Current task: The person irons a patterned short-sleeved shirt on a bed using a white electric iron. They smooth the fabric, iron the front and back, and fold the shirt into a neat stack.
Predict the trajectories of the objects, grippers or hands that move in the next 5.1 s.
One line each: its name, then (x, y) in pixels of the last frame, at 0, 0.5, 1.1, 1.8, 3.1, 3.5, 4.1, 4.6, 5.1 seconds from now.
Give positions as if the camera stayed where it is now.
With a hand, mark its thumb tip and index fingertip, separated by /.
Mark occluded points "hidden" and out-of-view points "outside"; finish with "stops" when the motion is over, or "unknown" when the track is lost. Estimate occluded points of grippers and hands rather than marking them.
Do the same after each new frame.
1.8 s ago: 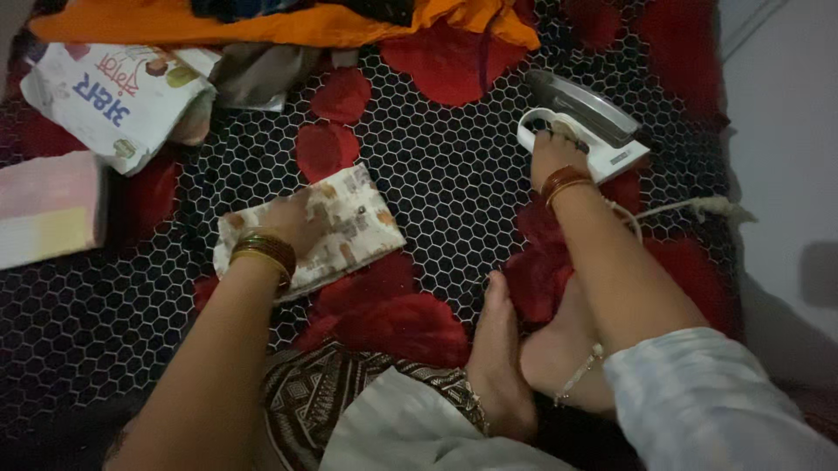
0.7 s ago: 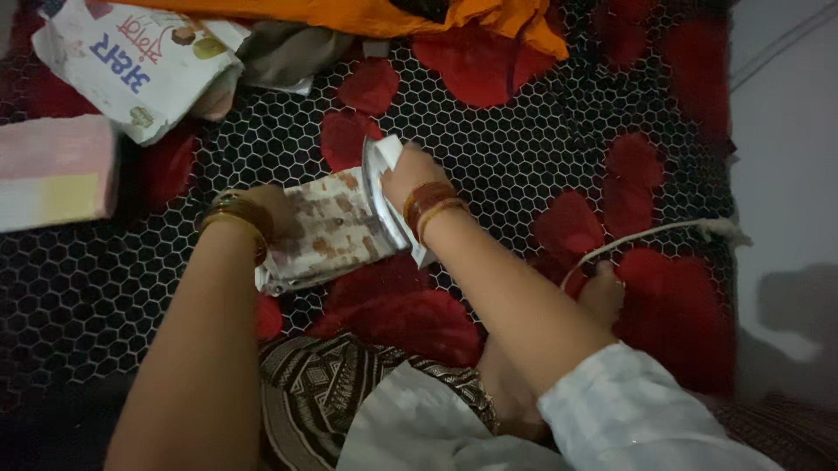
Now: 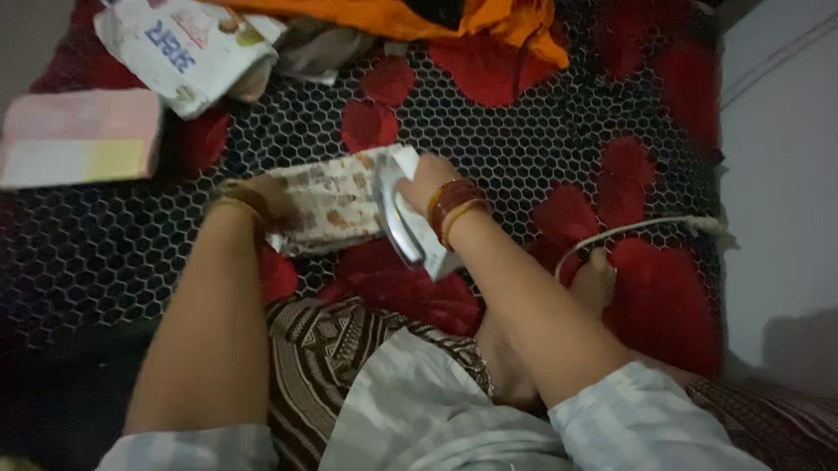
white electric iron: (412, 213) (372, 176) (374, 200) (306, 199) (488, 201) (537, 176) (461, 162) (403, 169) (386, 140)
cream patterned shirt: (334, 203) (327, 201) (321, 182) (346, 186) (367, 184) (373, 121) (364, 158) (349, 159) (351, 156)
left hand: (293, 218)/(286, 203) (282, 222)/(275, 212) (253, 193)/(242, 194) (234, 113)/(218, 108) (334, 195)/(328, 197) (332, 145)/(337, 144) (393, 187)/(383, 206) (397, 212)/(399, 223) (393, 246)/(390, 227)
right hand: (403, 182)/(423, 177) (372, 151)/(383, 146) (367, 178)/(387, 163) (308, 177)/(314, 169) (496, 177)/(505, 178) (549, 150)/(555, 155) (463, 144)/(474, 139) (399, 152)/(410, 140) (380, 116)/(397, 105)

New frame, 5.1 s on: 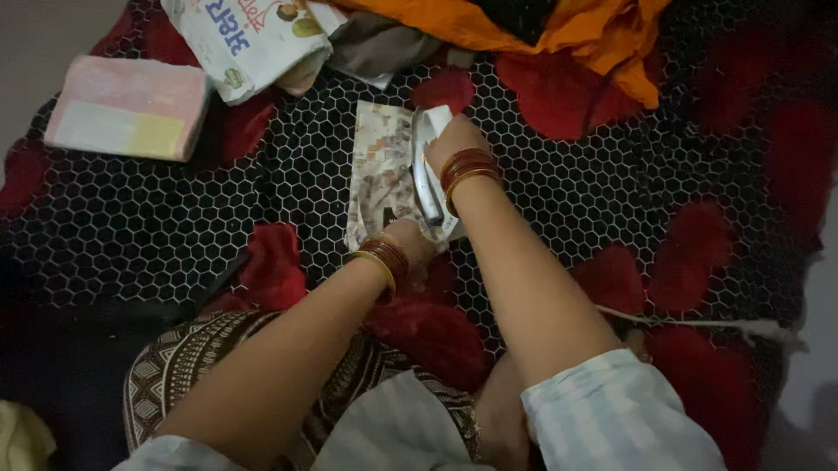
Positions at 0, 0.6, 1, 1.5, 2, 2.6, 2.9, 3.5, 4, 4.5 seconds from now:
white electric iron: (433, 167) (459, 243) (472, 237) (419, 197) (474, 246) (427, 144) (419, 130) (500, 222) (433, 209) (516, 227)
cream patterned shirt: (393, 177) (399, 190) (403, 198) (396, 193) (407, 202) (410, 196) (409, 195) (416, 204) (408, 199) (414, 197)
left hand: (418, 279)/(419, 257) (380, 204)/(376, 200) (400, 226)/(389, 226) (353, 191)/(343, 184) (388, 194)/(368, 146) (431, 212)/(386, 175) (429, 209)/(381, 174) (411, 190)/(381, 184) (394, 210)/(383, 207) (391, 204)/(377, 205)
right hand: (432, 143)/(453, 132) (461, 218)/(483, 201) (476, 211)/(496, 196) (413, 197)/(417, 175) (459, 241)/(475, 229) (438, 133)/(442, 121) (433, 114)/(437, 95) (515, 200)/(520, 185) (452, 192)/(460, 170) (530, 217)/(541, 206)

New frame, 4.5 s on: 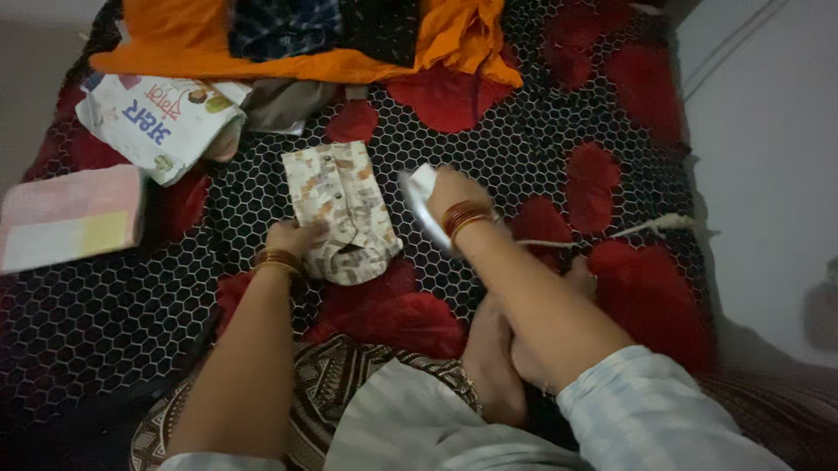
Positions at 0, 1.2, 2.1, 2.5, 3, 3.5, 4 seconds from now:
white electric iron: (427, 205) (473, 162) stops
cream patterned shirt: (340, 212) (352, 203) (292, 129) outside outside stops
left hand: (322, 225)/(312, 231) (343, 212)/(348, 198) (277, 129)/(270, 88) outside (307, 142)/(281, 104) (369, 266)/(333, 229) (371, 300)/(346, 251)
right hand: (435, 193)/(443, 182) (380, 185)/(394, 193) (319, 130)/(324, 101) outside (327, 156)/(317, 115) (418, 219)/(411, 204) (433, 259)/(427, 242)

